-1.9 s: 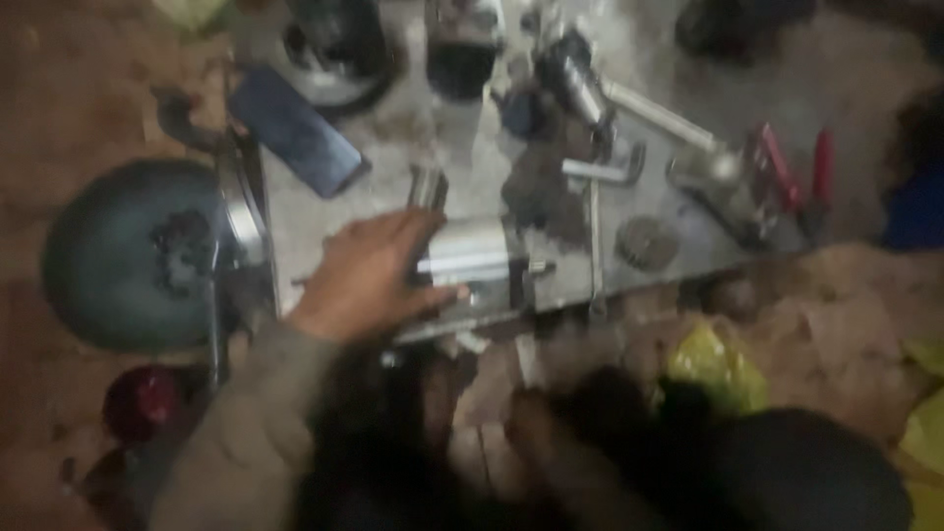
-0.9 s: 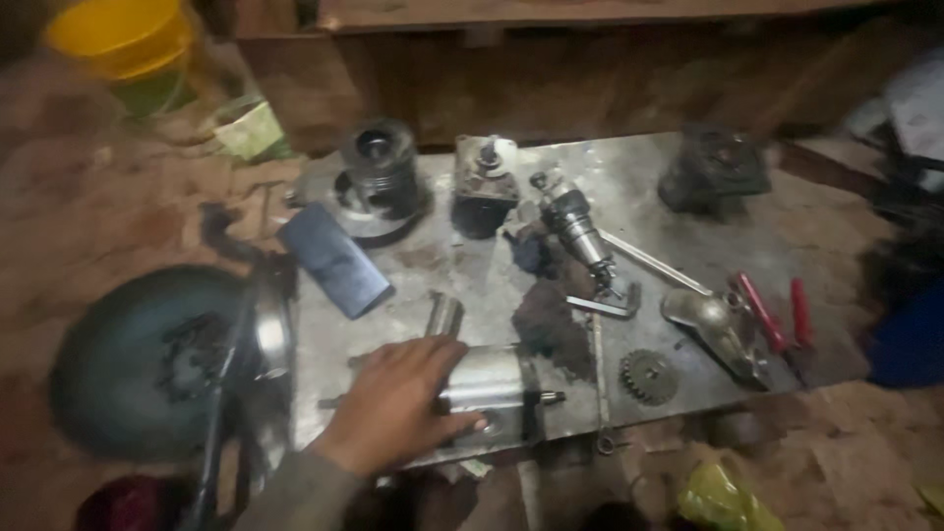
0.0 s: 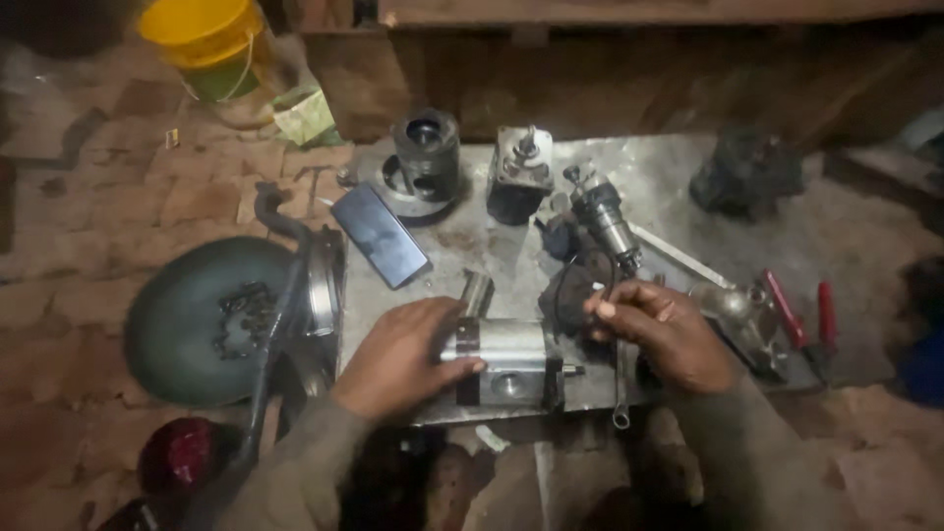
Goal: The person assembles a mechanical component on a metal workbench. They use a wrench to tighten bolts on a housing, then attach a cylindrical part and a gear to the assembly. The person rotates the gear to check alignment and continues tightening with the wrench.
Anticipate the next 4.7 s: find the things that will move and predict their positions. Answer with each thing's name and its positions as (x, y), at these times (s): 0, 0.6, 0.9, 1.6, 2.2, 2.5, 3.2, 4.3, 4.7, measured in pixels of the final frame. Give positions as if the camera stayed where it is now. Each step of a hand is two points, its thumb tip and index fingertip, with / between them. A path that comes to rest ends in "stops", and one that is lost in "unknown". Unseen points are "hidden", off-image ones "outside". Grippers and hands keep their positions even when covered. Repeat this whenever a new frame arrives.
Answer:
steel toothed gear: (658, 356) (658, 356) (658, 356) (658, 356) (658, 356) (658, 356) (664, 330) (572, 374) (562, 373)
thin black O-ring: (581, 291) (689, 266) (601, 248) (464, 220) stops
dark greasy rag: (568, 299) (568, 299) (568, 299) (556, 303) (671, 198) (672, 220) stops
left hand: (477, 365)/(458, 301) (488, 380)/(478, 311) (491, 379)/(475, 315) (493, 377)/(473, 315) (490, 375)/(471, 316) (493, 374)/(475, 315) (499, 376)/(481, 318) (503, 381)/(483, 318) (507, 379)/(490, 319)
right hand: (615, 302)/(606, 308) (719, 291)/(709, 292) (660, 274)/(653, 254) (558, 343)/(549, 309) (675, 247)/(686, 224) (665, 335)/(681, 316) (692, 315)/(648, 314) (568, 369)/(565, 347) (557, 384)/(547, 344)

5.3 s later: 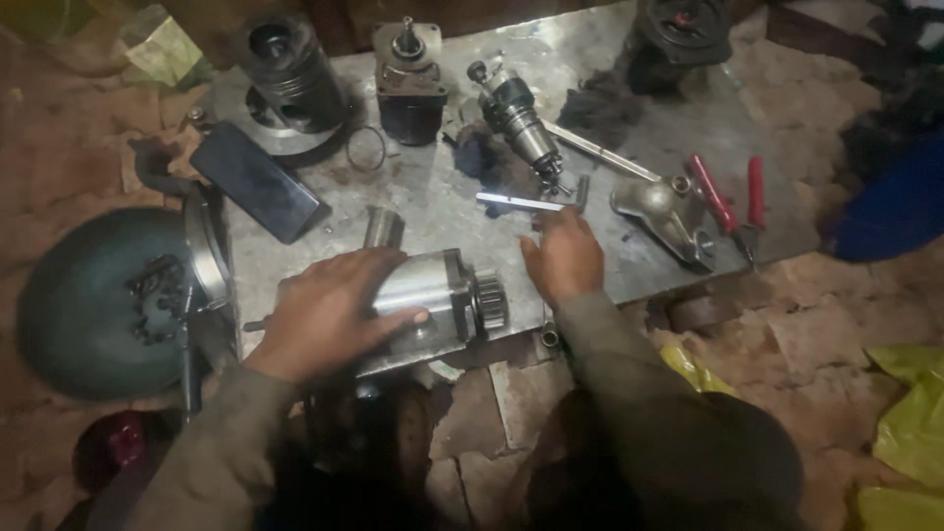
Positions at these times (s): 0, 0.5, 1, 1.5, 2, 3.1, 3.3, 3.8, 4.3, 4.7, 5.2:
silver hydraulic pump: (395, 308) (395, 308) (395, 308) (395, 308) (407, 307) (404, 311) (405, 311) (466, 260) (300, 298) (263, 278) (255, 253)
steel toothed gear: (490, 301) (490, 301) (490, 301) (490, 301) (492, 301) (492, 304) (499, 304) (513, 215) (273, 249) (243, 228) (247, 187)
small metal washer: hidden hidden (546, 217) (518, 235) hidden hidden hidden hidden hidden (301, 211) (302, 186)
left hand: (423, 318)/(399, 258) (430, 340)/(404, 251) (451, 356)/(448, 237) (456, 351)/(493, 234) (458, 345)/(470, 267) (456, 346)/(465, 272) (471, 340)/(480, 265) (492, 292)/(476, 197) (341, 324)/(251, 209) (299, 328)/(233, 194) (274, 247)/(257, 156)
right hand: (527, 239)/(538, 223) (536, 226)/(540, 228) (555, 205)/(550, 207) (522, 231)/(523, 232) (519, 273)/(515, 292) (508, 280)/(495, 285) (513, 281)/(498, 286) (536, 173)/(542, 169) (304, 196)/(304, 187) (321, 207)/(317, 197) (326, 188)/(311, 176)

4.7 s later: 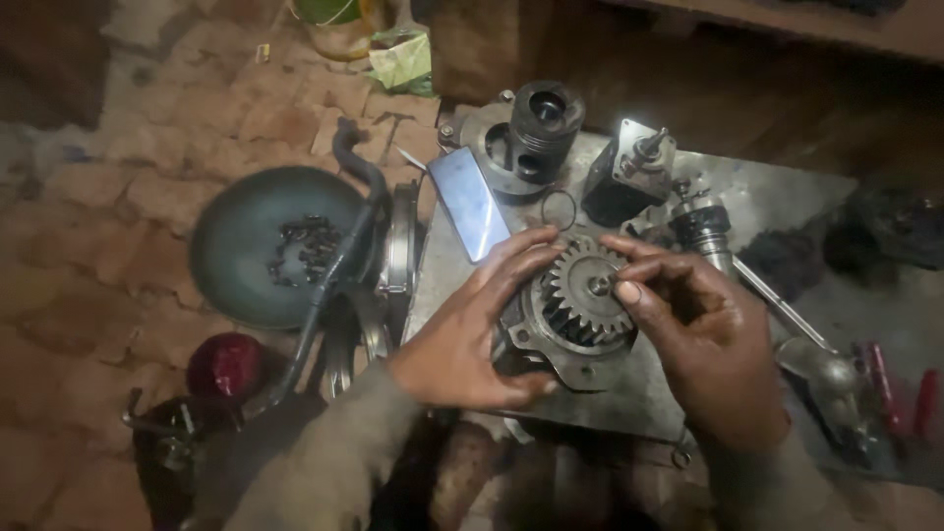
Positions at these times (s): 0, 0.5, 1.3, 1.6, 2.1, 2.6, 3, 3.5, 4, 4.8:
silver hydraulic pump: (561, 332) (555, 287) (583, 354) (597, 372) (602, 396) (598, 446) (577, 423) (561, 412) (542, 392) (561, 388)
steel toothed gear: (588, 291) (579, 252) (597, 339) (601, 352) (596, 361) (606, 385) (589, 365) (570, 366) (577, 354) (587, 353)
small metal washer: (600, 285) (585, 256) (599, 341) (597, 352) (591, 356) hidden hidden hidden hidden (598, 351)
left hand: (551, 383)/(559, 249) (573, 307)/(564, 218) (584, 368)/(575, 285) (587, 367)/(582, 293) (581, 356)/(588, 300) (590, 354)/(606, 303) (573, 337)/(588, 288) (562, 343)/(575, 289) (563, 337)/(582, 290) (564, 336)/(584, 292)
right hand: (626, 290)/(620, 279) (611, 268)/(597, 252) (618, 369)/(620, 317) (614, 379)/(615, 338) (604, 382)/(607, 351) (627, 401)/(615, 319) (619, 384)/(605, 318) (618, 383)/(593, 325) (621, 371)/(616, 323) (603, 354)/(603, 336)

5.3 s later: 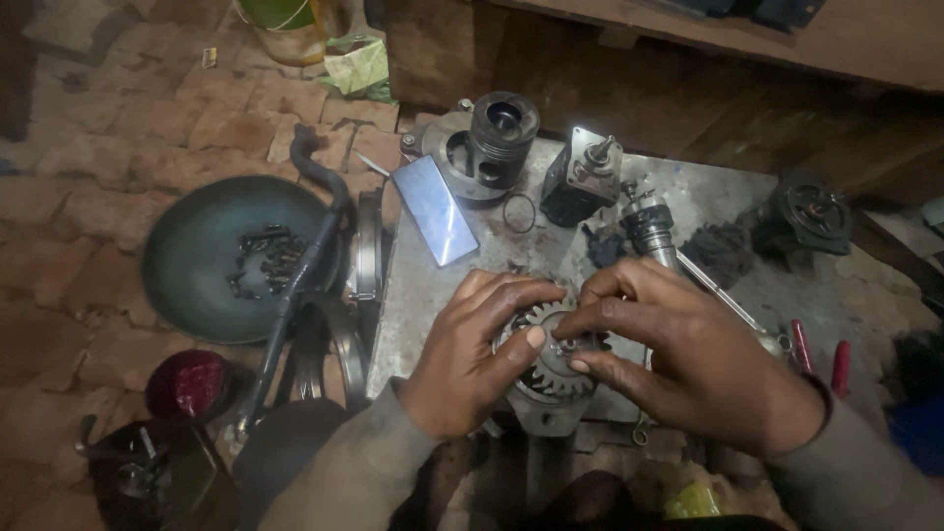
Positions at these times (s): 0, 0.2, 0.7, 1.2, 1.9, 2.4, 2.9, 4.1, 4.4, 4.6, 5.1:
silver hydraulic pump: (546, 375) (549, 372) (559, 371) (570, 376) (567, 416) (569, 424) (567, 425) stops
steel toothed gear: (561, 350) (564, 347) (572, 348) (564, 389) (573, 450) stops
small metal washer: (565, 348) (569, 343) (575, 347) (572, 383) (578, 452) stops
left hand: (541, 336)/(553, 294) (543, 335)/(555, 295) (561, 359)/(561, 297) (566, 408)/(558, 342) (579, 466)/(573, 435) (584, 462)/(559, 438) (585, 464)/(561, 442) (587, 469)/(574, 445) (578, 469)/(571, 437) (583, 466)/(569, 435) (588, 462)/(571, 428)
right hand: (576, 377)/(567, 334) (576, 367)/(573, 331) (593, 373)/(595, 345) (553, 455)/(601, 346) (551, 495)/(605, 397) (536, 510)/(604, 407) (536, 514)/(603, 408) (539, 528)/(593, 415) (538, 528)/(589, 415) outside/(585, 416) (534, 518)/(588, 411)

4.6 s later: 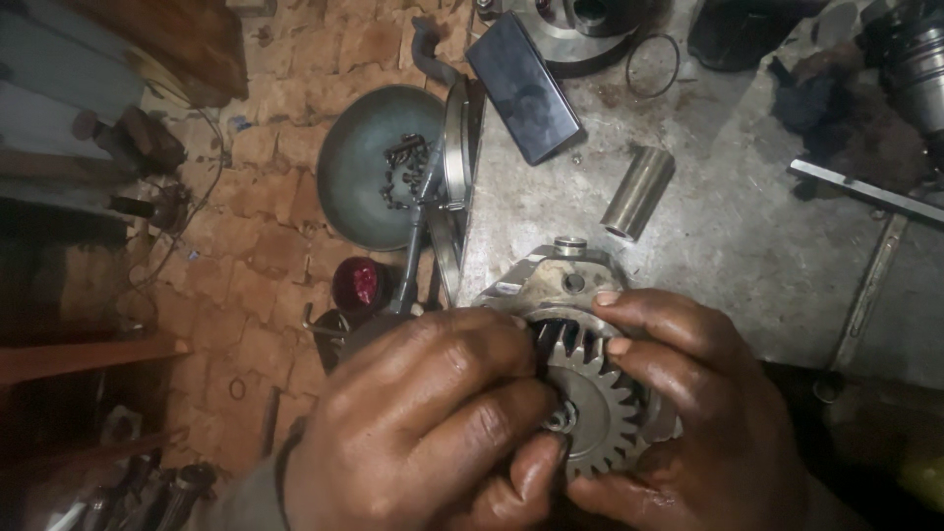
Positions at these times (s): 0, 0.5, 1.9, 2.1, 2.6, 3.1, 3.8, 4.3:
silver hydraulic pump: (566, 363) (566, 363) (568, 362) (570, 363) (577, 345) (557, 308) (523, 315) (486, 337)
steel toothed gear: (572, 410) (569, 407) (568, 401) (570, 397) (538, 351) (540, 298) (534, 307) (517, 318)
small metal washer: (562, 417) (560, 422) (559, 409) (559, 410) (533, 360) (538, 299) (546, 306) hidden
small hex nut: hidden hidden hidden hidden hidden hidden outside (552, 316)
left hand: (561, 435)/(545, 391) (567, 433)/(546, 382) (548, 436)/(539, 386) (546, 430)/(533, 388) (528, 370)/(524, 331) (528, 322)/(528, 285) (535, 325)/(517, 278) (545, 355)/(437, 249)
right hand: (562, 480)/(620, 354) (550, 461)/(619, 350) (561, 474)/(629, 344) (549, 469)/(616, 325) (765, 361)/(889, 249) outside outside (565, 343)/(546, 292)

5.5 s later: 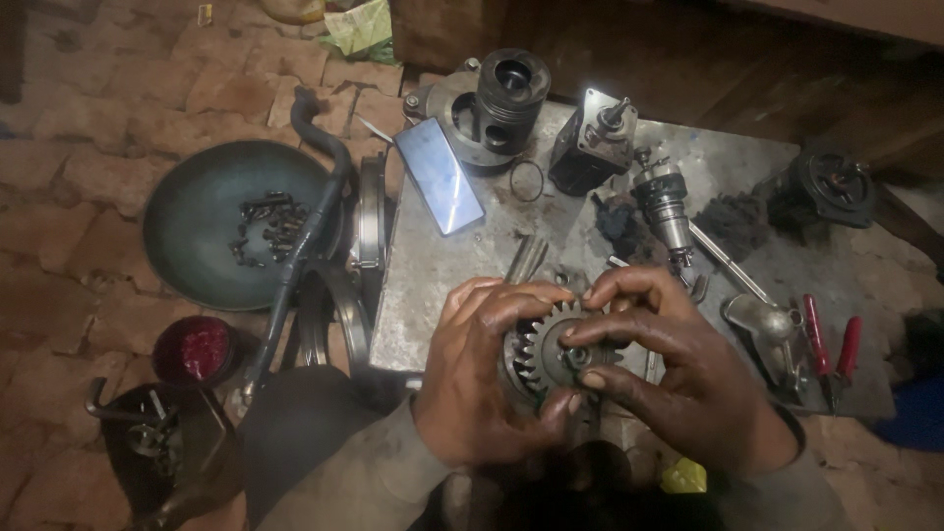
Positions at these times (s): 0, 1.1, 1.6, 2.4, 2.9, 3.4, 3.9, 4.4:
silver hydraulic pump: (546, 366) (549, 368) (547, 364) (551, 368) (559, 366) (564, 359) stops
left hand: (569, 391)/(541, 304) (586, 424)/(548, 305) (585, 413)/(548, 295) (587, 410)/(551, 302) (596, 416)/(562, 293) (597, 403)/(563, 285) (594, 407)/(561, 288) (593, 399)/(568, 287)
right hand: (586, 389)/(574, 344) (577, 394)/(580, 348) (563, 385)/(580, 336) (566, 400)/(577, 332) (562, 378)/(595, 341) (576, 379)/(571, 317) (580, 373)/(601, 337) (575, 366)/(577, 335)

